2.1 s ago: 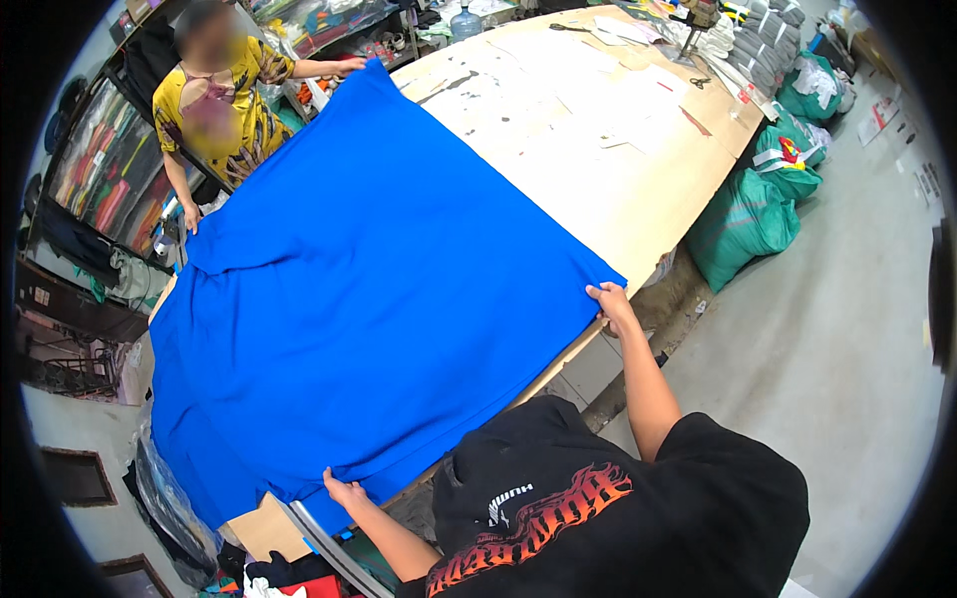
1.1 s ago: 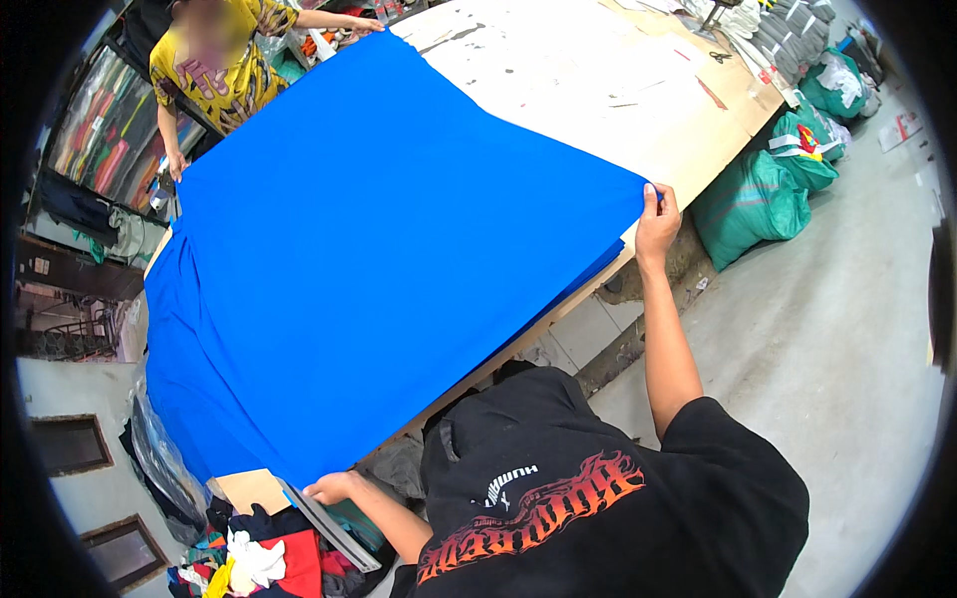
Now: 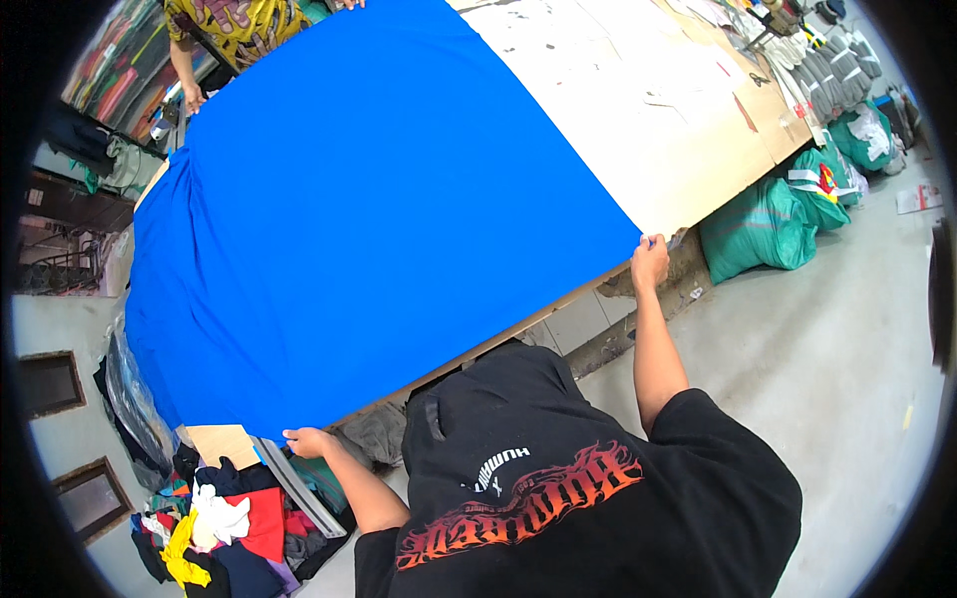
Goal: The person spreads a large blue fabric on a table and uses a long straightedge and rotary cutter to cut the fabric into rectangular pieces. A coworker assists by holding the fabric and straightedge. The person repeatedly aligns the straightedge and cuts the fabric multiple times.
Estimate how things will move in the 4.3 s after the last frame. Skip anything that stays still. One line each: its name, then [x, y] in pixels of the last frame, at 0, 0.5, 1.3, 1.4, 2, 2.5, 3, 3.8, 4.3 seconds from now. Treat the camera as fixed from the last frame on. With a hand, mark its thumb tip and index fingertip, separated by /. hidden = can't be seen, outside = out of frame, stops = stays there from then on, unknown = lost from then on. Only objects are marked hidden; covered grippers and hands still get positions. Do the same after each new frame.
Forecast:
blue fabric sheet: [404, 206] [407, 197] [413, 196] [412, 199] [342, 212] [282, 246] [276, 276] [278, 269] [284, 245]
left hand: [282, 433]/[291, 437] [289, 429]/[296, 438] [343, 339]/[320, 331] [343, 343]/[321, 335] [331, 354]/[314, 345] [244, 401]/[240, 397] [259, 433]/[249, 435] [262, 438]/[249, 435] [269, 440]/[250, 437]
right hand: [645, 236]/[648, 242] [641, 239]/[644, 244] [578, 226]/[599, 208] [590, 227]/[613, 212] [599, 223]/[622, 214] [438, 313]/[444, 285] [449, 309]/[458, 282] stops

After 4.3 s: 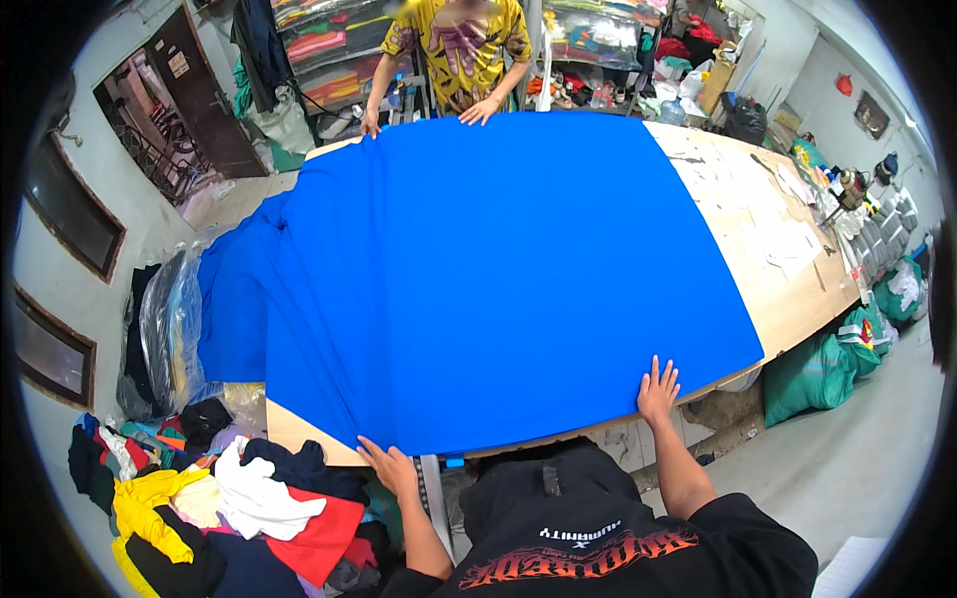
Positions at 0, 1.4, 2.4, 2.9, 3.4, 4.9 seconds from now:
blue fabric sheet: [531, 269] [549, 262] stops
left hand: [388, 451]/[359, 439] [379, 456]/[374, 444] [483, 377]/[477, 360] [497, 382]/[482, 357] stops

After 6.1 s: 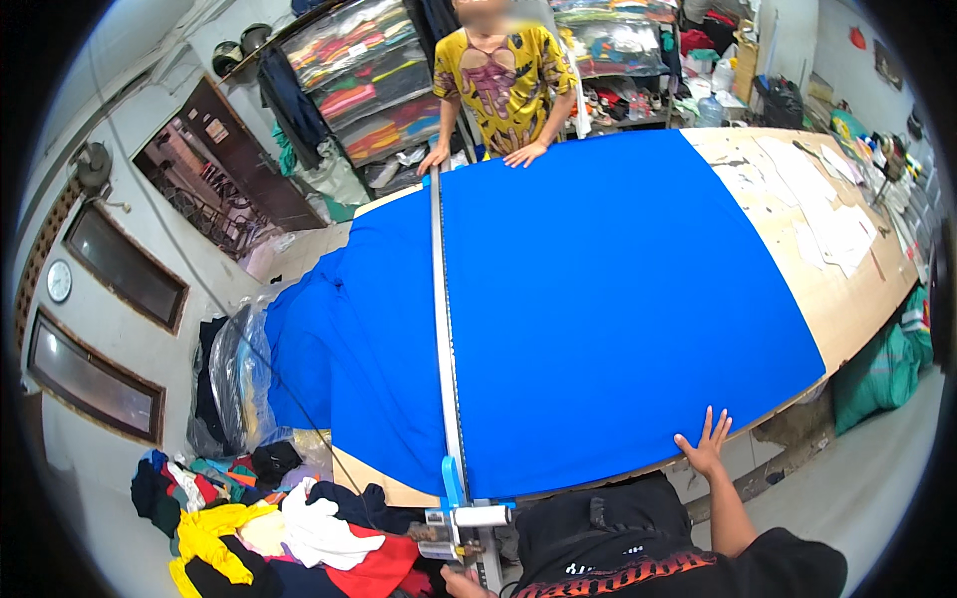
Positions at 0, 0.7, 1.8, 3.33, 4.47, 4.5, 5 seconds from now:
long blue fabric: hidden hidden [364, 347] [364, 347] [555, 308] [570, 311] [642, 287]
electric rotary fabric cutter: [461, 531] [432, 320] [435, 139] stops
long metal straightedge rail: [444, 336] [444, 336] [448, 366] [482, 523] stops
left hand: [440, 566]/[450, 558] [465, 363]/[451, 347] [461, 575]/[472, 583] [439, 516]/[429, 515] [713, 426]/[701, 441] [719, 423]/[705, 439] [603, 360]/[603, 355]
right hand: [676, 442]/[715, 406] [677, 445]/[716, 410] [521, 442]/[520, 415] [584, 432]/[585, 405] [693, 383]/[676, 396] [701, 382]/[689, 393] [857, 286]/[840, 286]

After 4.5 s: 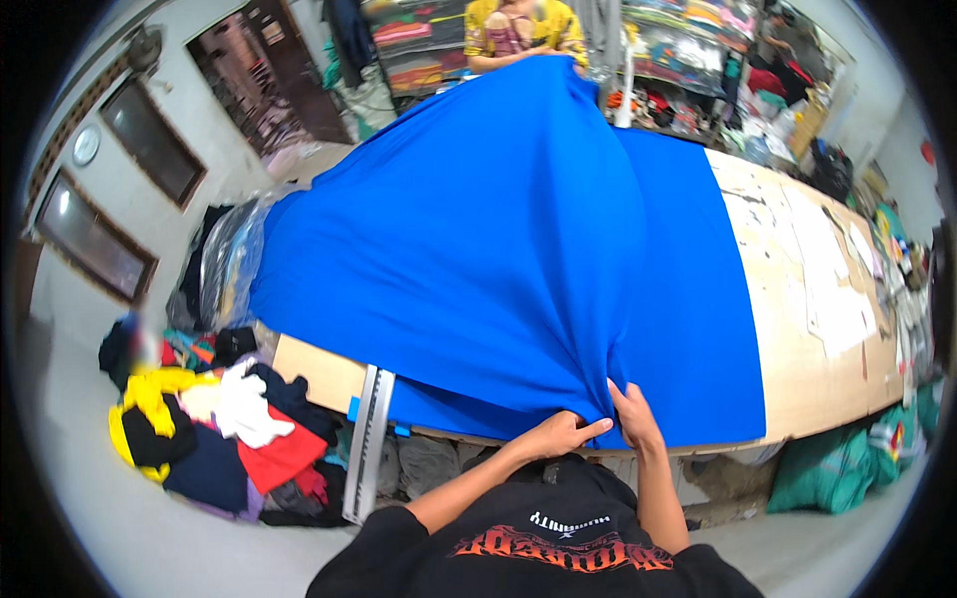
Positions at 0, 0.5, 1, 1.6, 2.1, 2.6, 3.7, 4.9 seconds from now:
long blue fabric: [476, 251] [560, 254] [617, 243] [623, 268] [640, 254] [645, 276] [653, 295] [629, 295]
left hand: [613, 426]/[598, 438] [524, 322]/[531, 320] [463, 340]/[482, 347] [451, 364]/[459, 364] [434, 335]/[440, 344] [455, 411]/[469, 406] [397, 396]/[390, 399] [400, 421]/[406, 428]
right hand: [610, 379]/[599, 387] [819, 352]/[802, 346] [807, 368]/[793, 370] [727, 403]/[728, 413] [759, 387]/[757, 389] [788, 398]/[786, 402] [781, 414]/[779, 419] [762, 425]/[761, 429]

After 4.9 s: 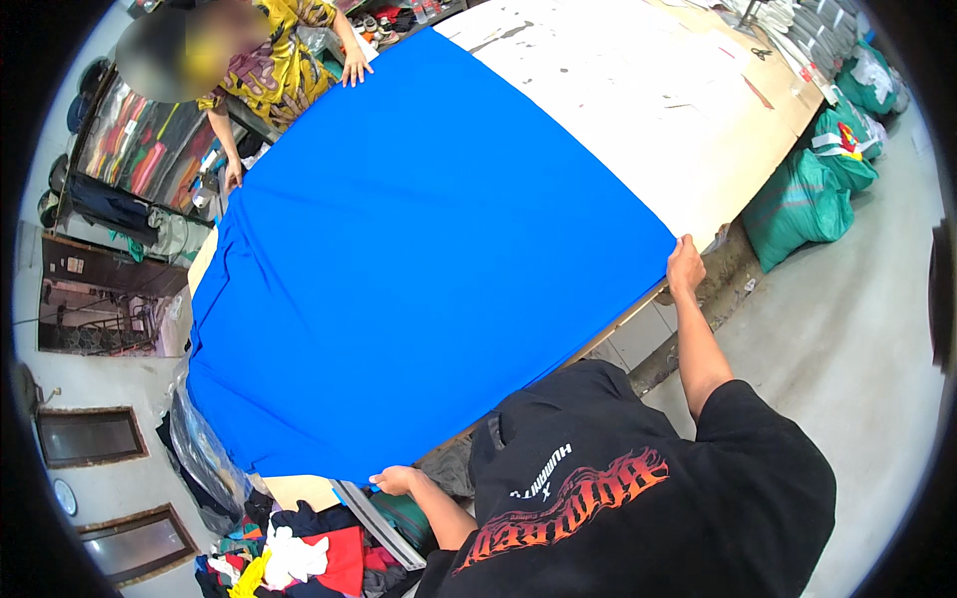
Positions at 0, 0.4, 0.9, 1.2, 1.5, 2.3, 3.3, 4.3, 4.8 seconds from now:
long blue fabric: [419, 254] [402, 260] [372, 303] [361, 303] [370, 287] [358, 284] [360, 290] [356, 299] [343, 316]
left hand: [369, 479]/[382, 476] [372, 462]/[382, 465] [378, 451]/[390, 453] [362, 467]/[370, 464] [332, 473]/[333, 477] [306, 461]/[316, 452] [307, 471]/[318, 466] [313, 491]/[321, 487] [314, 488]/[323, 482]
right hand: [680, 240]/[683, 243] [674, 238]/[677, 237] [636, 235]/[644, 215] [605, 256]/[617, 234] [536, 303]/[549, 278] unknown

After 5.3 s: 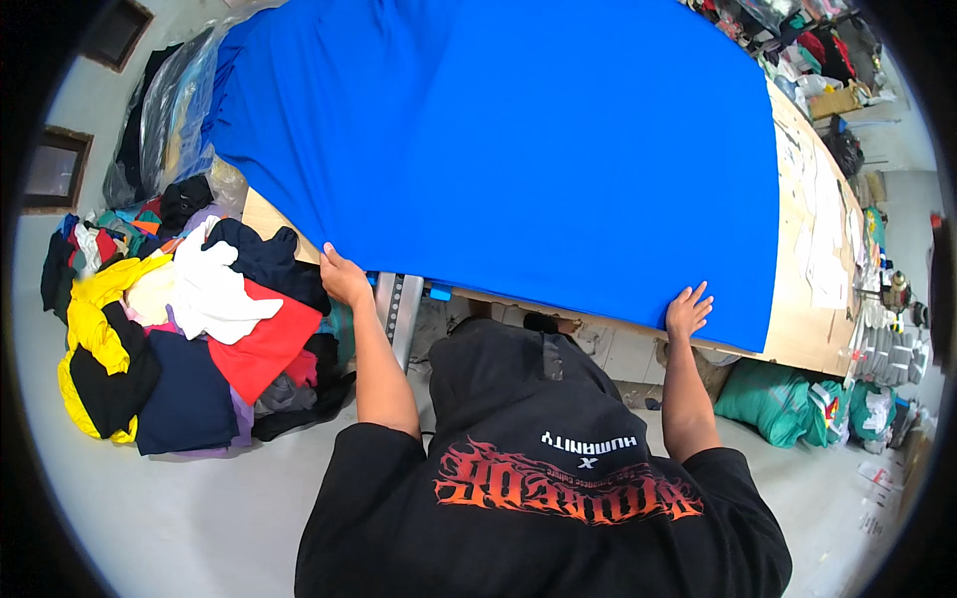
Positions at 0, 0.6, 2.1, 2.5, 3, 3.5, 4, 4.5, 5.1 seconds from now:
long blue fabric: [538, 142] [566, 120] [622, 149] [615, 126] [586, 123] [576, 116] [584, 122] stops
electric rotary fabric cutter: outside outside outside outside outside outside outside outside [386, 208]
left hand: [327, 244]/[334, 251] [372, 234]/[368, 246] [399, 216]/[374, 203] [374, 220]/[364, 215] [325, 212]/[308, 208] [316, 212]/[303, 221] [320, 236]/[317, 245] [423, 201]/[434, 209] [370, 259]/[359, 258]
right hand: [688, 287]/[707, 283] [629, 238]/[644, 214] [633, 251]/[648, 235] [679, 280]/[698, 274] stops

